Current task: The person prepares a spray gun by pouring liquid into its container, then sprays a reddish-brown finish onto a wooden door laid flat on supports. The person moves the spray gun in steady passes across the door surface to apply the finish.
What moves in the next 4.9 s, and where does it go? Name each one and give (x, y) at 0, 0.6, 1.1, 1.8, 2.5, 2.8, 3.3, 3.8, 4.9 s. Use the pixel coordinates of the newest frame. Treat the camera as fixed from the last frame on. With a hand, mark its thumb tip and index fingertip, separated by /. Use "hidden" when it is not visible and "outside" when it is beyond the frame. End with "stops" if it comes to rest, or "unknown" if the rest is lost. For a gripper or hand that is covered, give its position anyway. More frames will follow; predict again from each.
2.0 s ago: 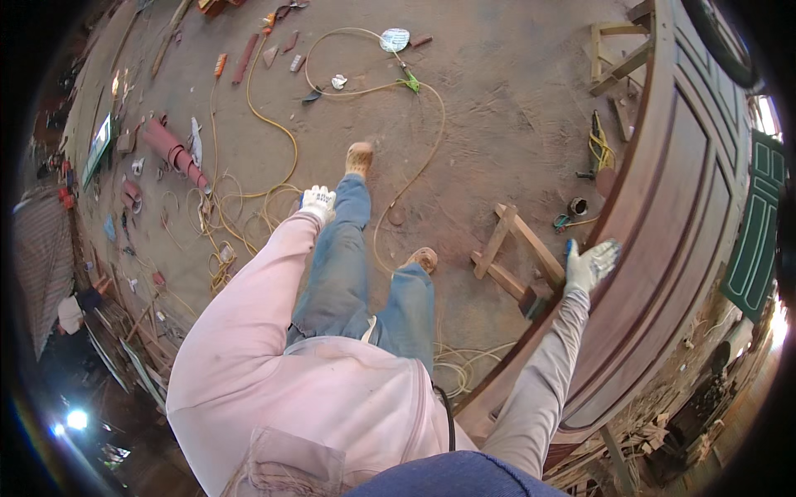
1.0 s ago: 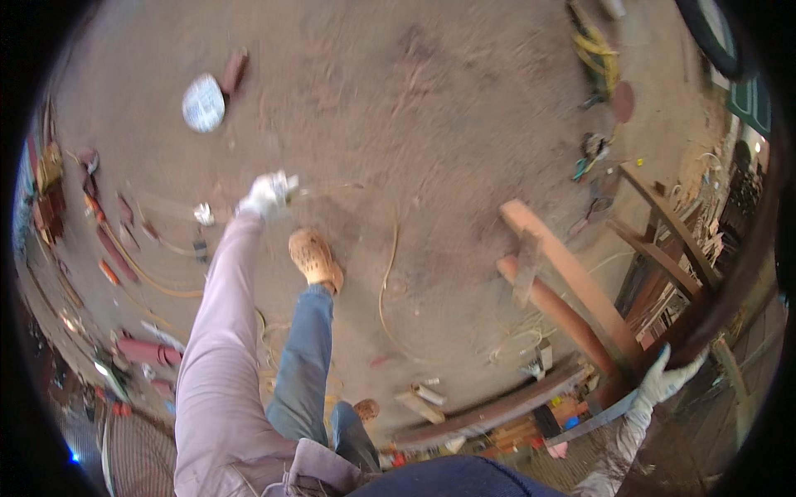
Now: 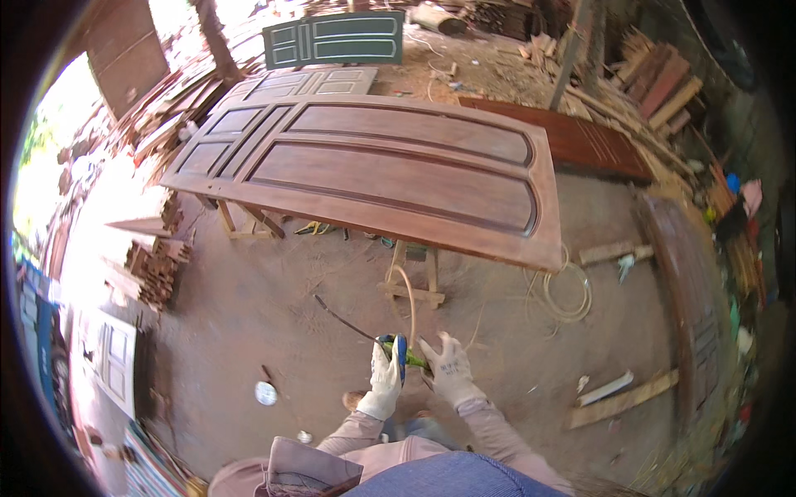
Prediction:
green air blow gun: (403, 355) (499, 273) (499, 187) (384, 123) (298, 116) (382, 146) (483, 344) (591, 331) (670, 284)
long beige air hose: (409, 292) (452, 321) (385, 245) (439, 208) (364, 160) (334, 200) (458, 290) (612, 300) (674, 266)
left hand: (400, 340)/(393, 333) (428, 304)/(429, 298) (367, 288)/(362, 285) (321, 253)/(305, 243) (248, 204)/(235, 203) (271, 203)/(260, 197) (447, 241)/(442, 239) (510, 240)/(520, 233) (653, 276)/(644, 278)
right hand: (426, 368)/(425, 338) (511, 292)/(493, 310) (522, 221)/(518, 234) (389, 130)/(392, 138) (307, 128)/(309, 137) (403, 189)/(413, 203) (459, 374)/(463, 381) (557, 362)/(551, 367) (675, 300)/(667, 295)

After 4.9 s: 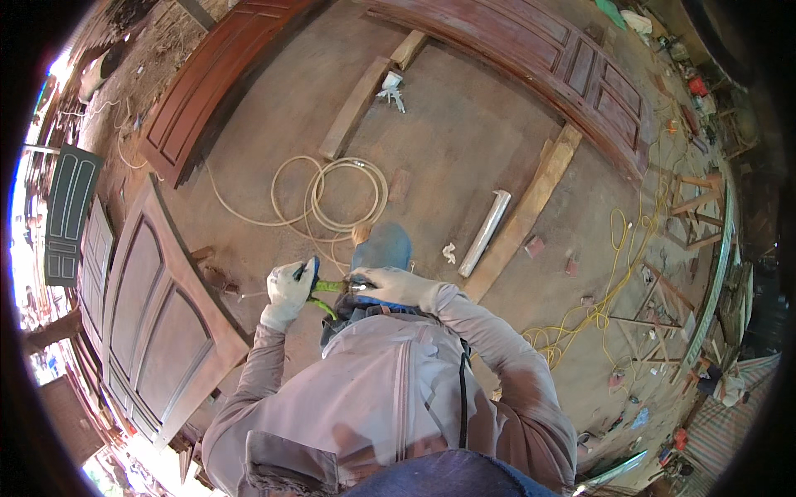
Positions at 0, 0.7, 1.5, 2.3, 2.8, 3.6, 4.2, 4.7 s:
green air blow gun: (326, 290) (346, 103) (390, 116) (366, 111) (380, 111) hidden hidden hidden
long beige air hose: (338, 205) (335, 120) (343, 170) (355, 169) (343, 149) (306, 150) stops
metal spray gun with white cup: (392, 91) (392, 91) (392, 91) (393, 91) (390, 93) outside (312, 22) (351, 5)
round white cup lid: (394, 78) (394, 78) (394, 78) (396, 78) (385, 80) outside (317, 4) outside
left hand: (314, 263)/(307, 277) (341, 95)/(334, 111) (397, 109)/(390, 122) (391, 117)/(388, 110) (403, 111)/(403, 111) outside (319, 34)/(305, 38) (351, 21)/(348, 20)
right hand: (358, 293)/(350, 275) (365, 100)/(368, 102) (402, 117)/(405, 127) (416, 118)/(421, 126) (416, 112)/(425, 104) (352, 3)/outside (314, 13)/outside outside

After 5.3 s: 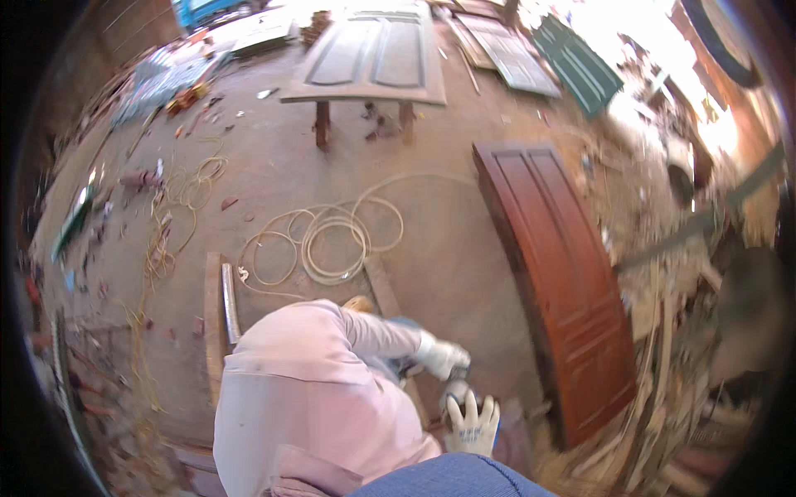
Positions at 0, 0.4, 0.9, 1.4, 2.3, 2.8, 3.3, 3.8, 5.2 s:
metal spray gun with white cup: (456, 385) (483, 305) (538, 267) (562, 314) (623, 428) outside outside outside outside
round white cup lid: (461, 405) (534, 405) (541, 375) (512, 415) outside outside outside outside hidden
left hand: (449, 377)/(458, 376) (469, 296)/(481, 282) (528, 258)/(542, 251) (554, 307)/(557, 309) (626, 422)/(626, 425) (620, 494)/(616, 496) outside outside outside
right hand: (449, 421)/(453, 393) (537, 400)/(549, 379) (537, 368)/(579, 355) (517, 401)/(514, 423) outside outside outside outside outside

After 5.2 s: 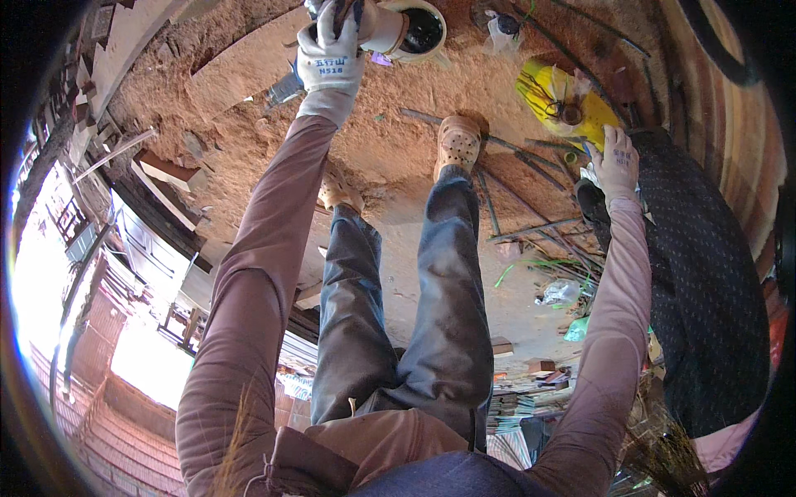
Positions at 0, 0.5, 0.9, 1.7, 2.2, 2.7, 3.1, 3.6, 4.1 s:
metal spray gun with white cup: (373, 27) (386, 31) (369, 45) (385, 143) (383, 137) (384, 132) stops
yellow plastic jug: (567, 106) (559, 114) (530, 173) (462, 185) (443, 180) stops
left hand: (359, 47)/(358, 8) (355, 35)/(361, 1) (346, 53)/(320, 31) (359, 145)/(347, 118) (359, 139)/(349, 112) (361, 132)/(352, 108) stops
right hand: (589, 142)/(605, 125) (572, 141)/(585, 125) (534, 189)/(562, 163) (435, 179)/(461, 153) (409, 170)/(432, 145) (403, 165)/(424, 142) stops

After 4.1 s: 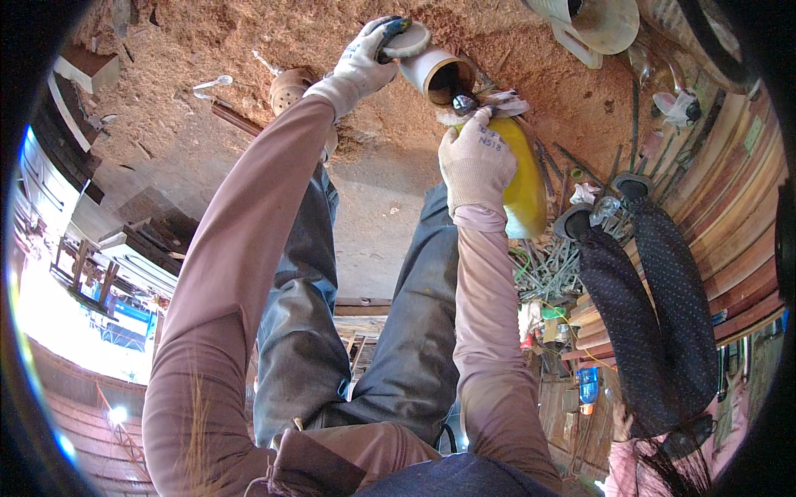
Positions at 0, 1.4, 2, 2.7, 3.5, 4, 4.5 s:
metal spray gun with white cup: (434, 72) (561, 145) (605, 369) outside (170, 439) (187, 443) (201, 446)
round white cup lid: (407, 41) (535, 92) (579, 352) hidden (162, 458) (186, 464) (205, 473)
yellow plastic jug: (502, 168) (596, 131) (612, 185) stops
left hand: (396, 58)/(404, 21) (514, 120)/(540, 69) (542, 376)/(592, 317) (209, 493)/(153, 456) (174, 425)/(165, 412) (188, 424)/(188, 415) (198, 422)/(198, 415)
right hand: (455, 131)/(489, 115) (600, 165)/(619, 153) (544, 427)/(521, 304) unknown

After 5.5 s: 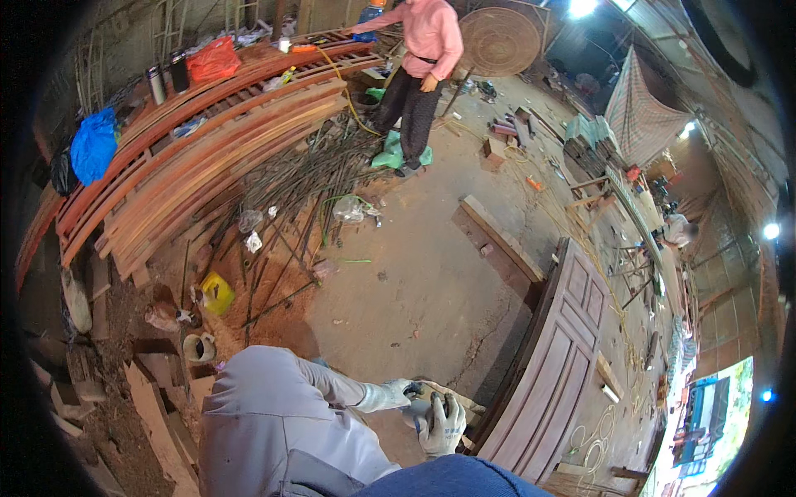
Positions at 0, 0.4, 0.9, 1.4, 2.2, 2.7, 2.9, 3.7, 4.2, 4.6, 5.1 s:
metal spray gun with white cup: (417, 408) (414, 408) (450, 408) (466, 373) (457, 443) (468, 484) (485, 494) (537, 478) (557, 482) (579, 485) (591, 436)
round white cup lid: (434, 416) (433, 418) (471, 416) (492, 362) (477, 442) (485, 476) (501, 483) (542, 469) (560, 478) (581, 485) hidden
left hand: (409, 405)/(417, 396) (409, 406)/(421, 394) (431, 405)/(437, 391) (455, 378)/(458, 357) (423, 457)/(439, 467) outside outside (530, 496)/(534, 489) (555, 490)/(558, 484) (577, 487)/(577, 482) (589, 443)/(589, 439)
right hand: (417, 416)/(435, 397) (423, 414)/(431, 401) (487, 436)/(492, 421) (403, 407)/(415, 406) (401, 446)/(396, 449) (424, 495)/(416, 496) outside outside outside outside (605, 459)/(600, 460)

